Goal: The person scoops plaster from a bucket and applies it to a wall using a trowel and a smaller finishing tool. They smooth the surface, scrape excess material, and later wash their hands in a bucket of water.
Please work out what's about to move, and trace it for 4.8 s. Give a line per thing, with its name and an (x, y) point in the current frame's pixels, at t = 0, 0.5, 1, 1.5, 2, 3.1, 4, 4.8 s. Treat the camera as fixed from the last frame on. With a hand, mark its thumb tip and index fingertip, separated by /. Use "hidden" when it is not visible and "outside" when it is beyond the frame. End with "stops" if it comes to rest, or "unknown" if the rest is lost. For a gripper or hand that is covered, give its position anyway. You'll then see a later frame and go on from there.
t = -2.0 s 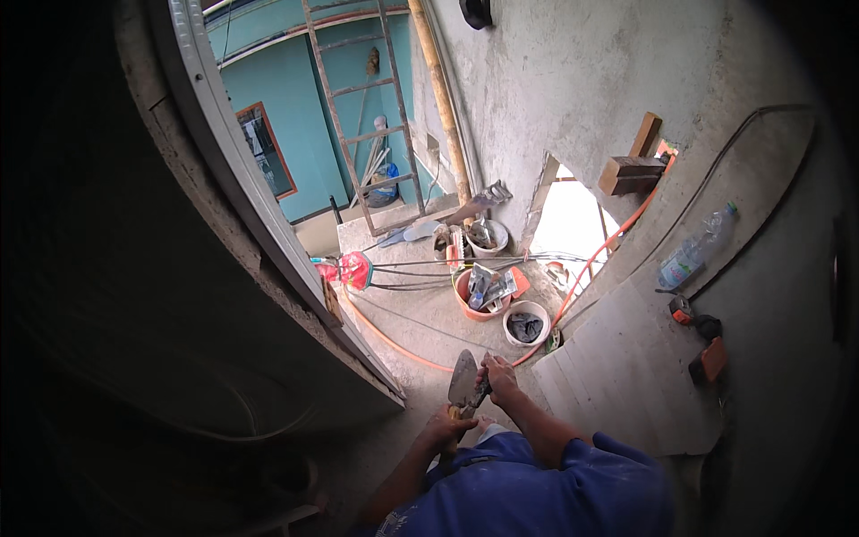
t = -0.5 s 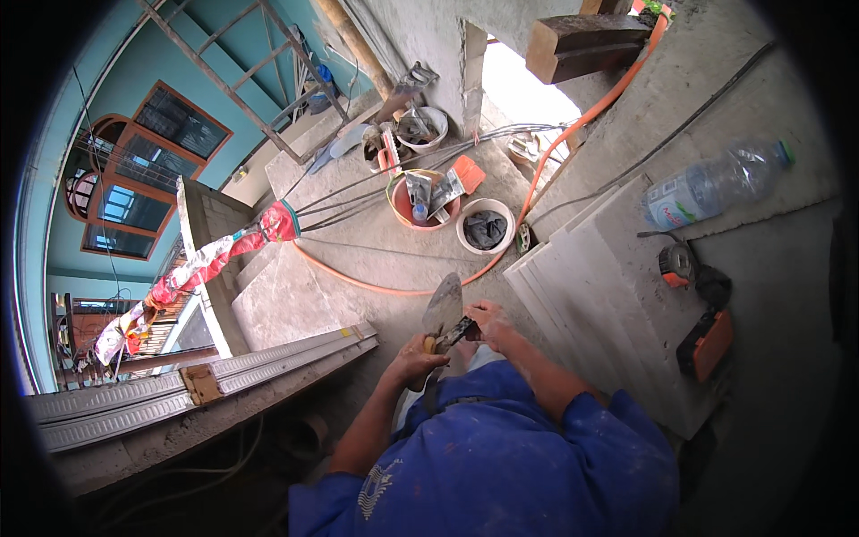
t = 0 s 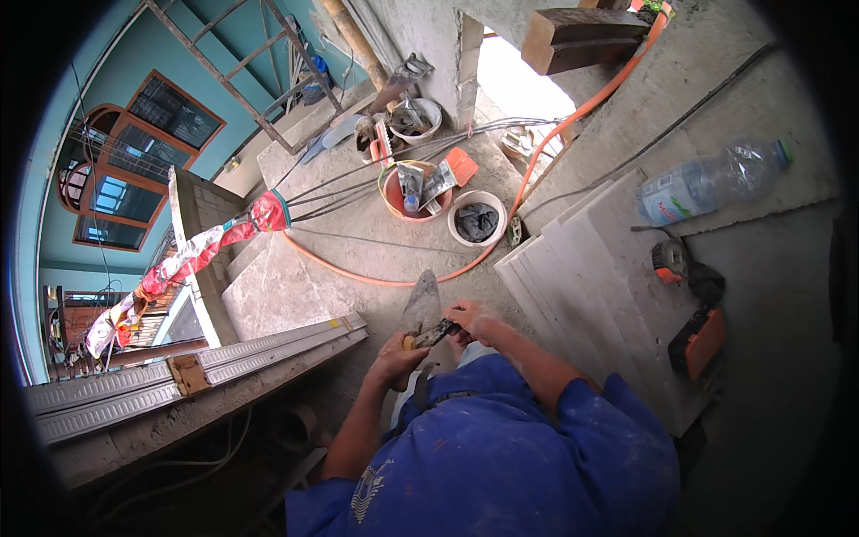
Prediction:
pointed trowel with wooden handle: (417, 320) (417, 318) (401, 288) (414, 280) (420, 293) (414, 291) (451, 390) (560, 437)
black-handled putty knife: (435, 334) (439, 317) (417, 278) (424, 270) (430, 282) (443, 298) (473, 417) (601, 461)
left hand: (427, 350)/(414, 339) (428, 340)/(421, 335) (415, 299)/(413, 304) (424, 285)/(424, 291) (431, 296)/(431, 304) (435, 324)/(417, 312) (454, 435)/(444, 418) (540, 473)/(538, 456)
right hand: (445, 313)/(446, 317) (462, 298)/(461, 304) (488, 285)/(486, 292) (459, 285)/(458, 293) (483, 297)/(488, 299) (444, 288)/(441, 273) (453, 387)/(459, 391) (617, 437)/(611, 442)

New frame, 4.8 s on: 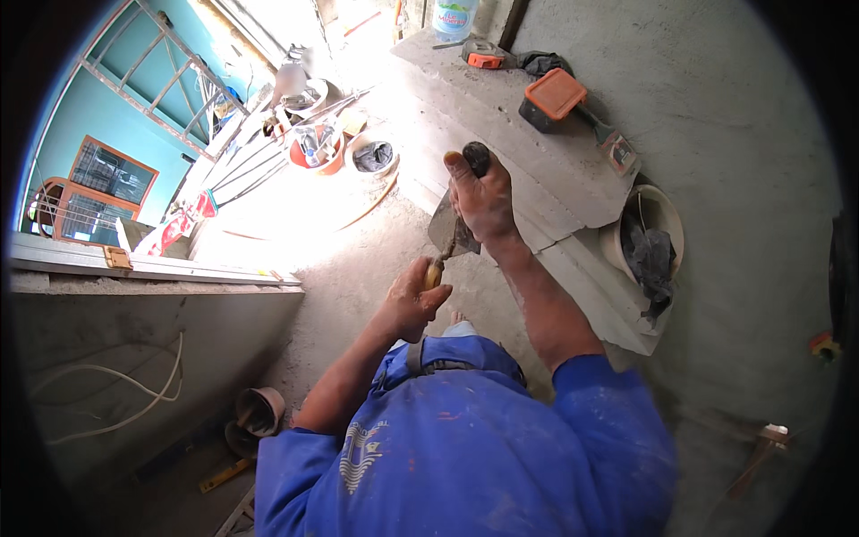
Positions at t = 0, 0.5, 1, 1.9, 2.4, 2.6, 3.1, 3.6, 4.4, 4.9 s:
pointed trowel with wooden handle: (447, 239) (463, 236) (454, 232) (466, 237) (458, 229) (468, 247) (469, 256) (463, 267) (446, 245) (396, 267)
black-handled putty knife: (470, 201) (533, 173) (528, 196) (507, 213) (550, 182) (504, 213) (502, 234) (518, 236) (539, 233) (452, 259)
left hand: (447, 293)/(437, 275) (462, 285)/(454, 277) (460, 280)/(450, 269) (474, 281)/(463, 265) (460, 283)/(449, 270) (472, 280)/(467, 270) (468, 267)/(470, 268) (464, 272)/(463, 277) (455, 278)/(451, 275) (428, 291)/(417, 284)
right hand: (454, 148)/(466, 172) (575, 105)/(552, 134) (558, 120)/(541, 154) (493, 141)/(504, 178) (586, 106)/(566, 150) (513, 161)/(513, 184) (522, 210)/(508, 226) (576, 258)/(541, 244) (630, 211)/(586, 219) (482, 183)/(472, 217)

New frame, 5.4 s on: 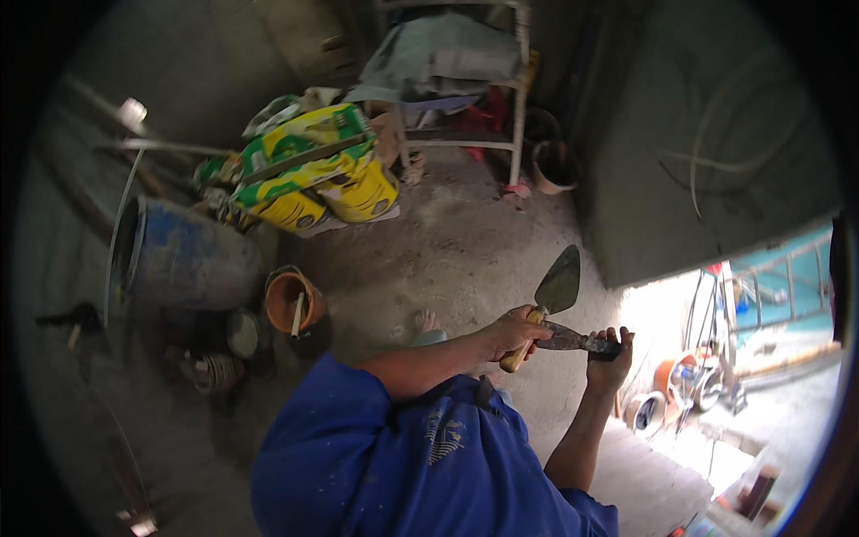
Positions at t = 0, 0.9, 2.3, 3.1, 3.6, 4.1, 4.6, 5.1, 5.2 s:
pointed trowel with wooden handle: (546, 302) (279, 323) (240, 364) (276, 338) (265, 348) (255, 342) (257, 341) (236, 339) (232, 338)
black-handled putty knife: (580, 342) (330, 260) (240, 331) (265, 326) (263, 337) (255, 336) (258, 335) (238, 334) (235, 334)
left hand: (551, 334)/(546, 323) (288, 322)/(295, 324) (240, 361)/(248, 364) (267, 336)/(276, 337) (282, 340)/(286, 341) (265, 333)/(272, 336) (266, 336)/(272, 339) (253, 335)/(256, 337) (249, 334)/(252, 337)
right hand: (635, 337)/(622, 331) (327, 259)/(334, 260) (240, 335)/(244, 336) (264, 335)/(267, 333) (259, 342)/(264, 344) (254, 346)/(259, 346) (256, 346)/(262, 345) (239, 343)/(243, 344) (235, 343)/(239, 342)

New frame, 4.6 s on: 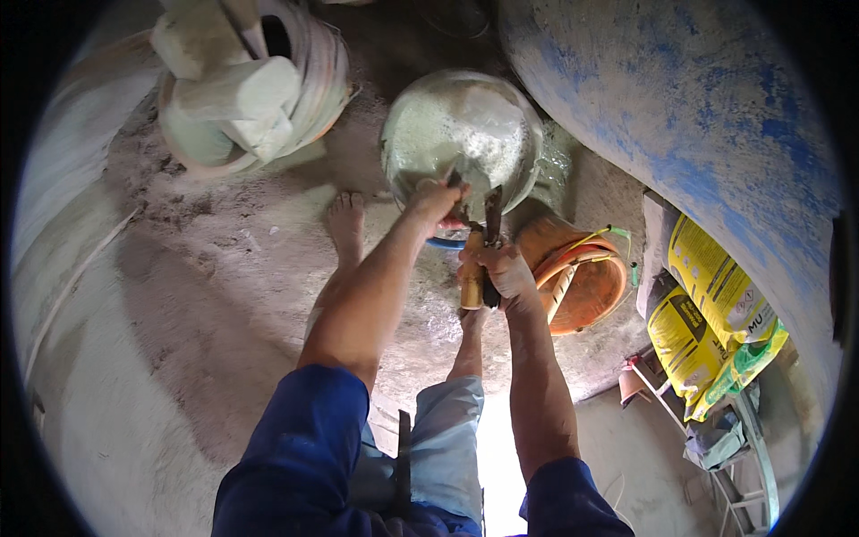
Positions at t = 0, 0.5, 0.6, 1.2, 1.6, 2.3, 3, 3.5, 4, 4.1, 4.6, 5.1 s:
pointed trowel with wooden handle: (471, 226) (485, 223) (491, 226) (601, 282) (598, 330) (589, 392) (582, 376) (558, 426) (567, 466) (564, 473) (560, 479) (545, 471)
black-handled putty knife: (493, 235) (517, 273) (521, 276) (632, 319) hidden hidden hidden (545, 457) (554, 484) (551, 491) (554, 489) (536, 479)
left hand: (466, 183)/(463, 193) (485, 210)/(479, 212) (490, 215)/(484, 223) (308, 368)/(287, 355) (356, 421)/(346, 420) (350, 418)/(346, 411) (329, 416)/(328, 407) (322, 435)/(320, 424) (326, 418)/(323, 409) (332, 420)/(329, 410) (416, 472)/(412, 466) (470, 476)/(459, 461)
right hand: (469, 254)/(468, 249) (491, 293)/(488, 287) (494, 296)/(493, 287) (597, 353)/(606, 325) (585, 392)/(590, 371) (578, 428)/(582, 419) (560, 411)/(562, 407) (537, 454)/(543, 447) (537, 491)/(545, 479) (537, 496)/(543, 484) (540, 496)/(545, 484) (531, 479)/(531, 473)

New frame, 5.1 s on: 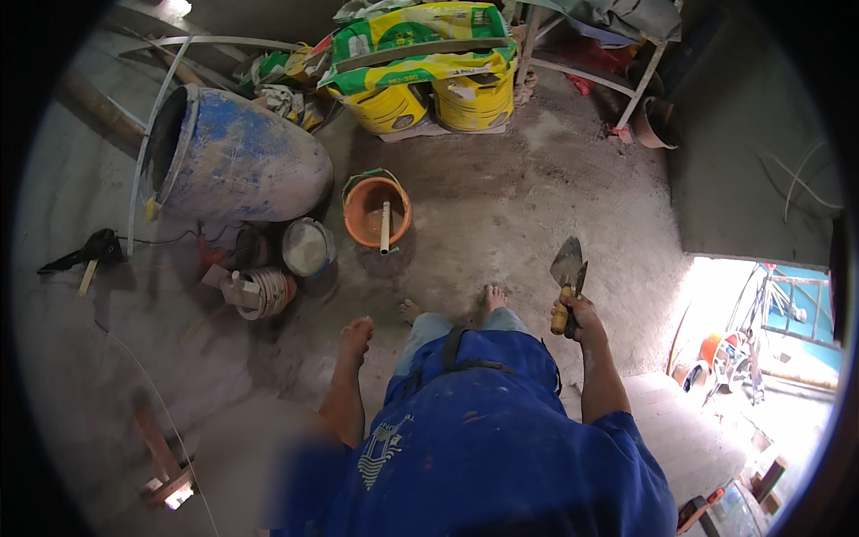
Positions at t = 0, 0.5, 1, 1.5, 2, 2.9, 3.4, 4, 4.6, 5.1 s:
pointed trowel with wooden handle: (566, 275) (466, 259) (385, 231) (388, 213) stops
black-handled putty knife: (578, 291) (479, 264) (400, 248) (413, 248) (500, 299) (499, 399) (505, 396) (514, 396) (629, 369) (642, 336)
left hand: (369, 320)/(368, 321) (350, 346)/(353, 349) (331, 385)/(335, 384) (326, 360)/(330, 359) (335, 314)/(335, 315) (478, 225)/(474, 221) (457, 213)/(454, 212) (451, 220)/(445, 221) (557, 199)/(552, 198) (529, 189)/(519, 192)
right hand: (560, 297)/(561, 294) (465, 278)/(468, 275) (390, 252)/(398, 247) (404, 253)/(410, 247) (494, 300)/(499, 306) (495, 399)/(489, 401) (498, 393)/(495, 395) (509, 391)/(508, 395) (626, 364)/(623, 368) (646, 324)/(643, 329)

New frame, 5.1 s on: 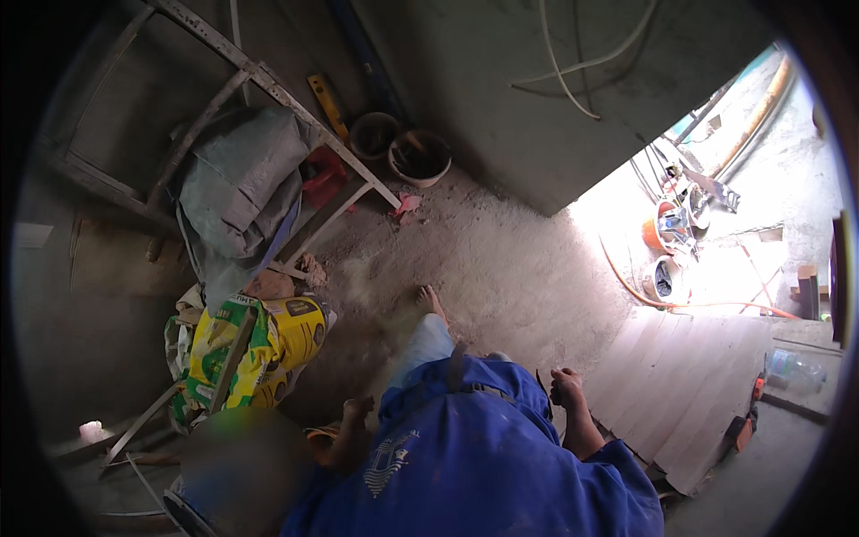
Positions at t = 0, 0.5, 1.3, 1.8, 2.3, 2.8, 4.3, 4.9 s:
black-handled putty knife: (558, 383) (525, 286) (441, 193) hidden hidden hidden hidden hidden
left hand: (372, 397)/(372, 400) (313, 299)/(314, 304) (317, 308)/(320, 313) (364, 343)/(369, 353) (413, 399)/(416, 404) (474, 427)/(482, 422) outside (235, 499)/(240, 497)
right hand: (554, 371)/(555, 375) (520, 296)/(524, 294) (436, 197)/(444, 199) (446, 191)/(448, 194) (430, 210)/(433, 208) (339, 301)/(344, 297) (195, 532)/(195, 530) (245, 508)/(248, 508)

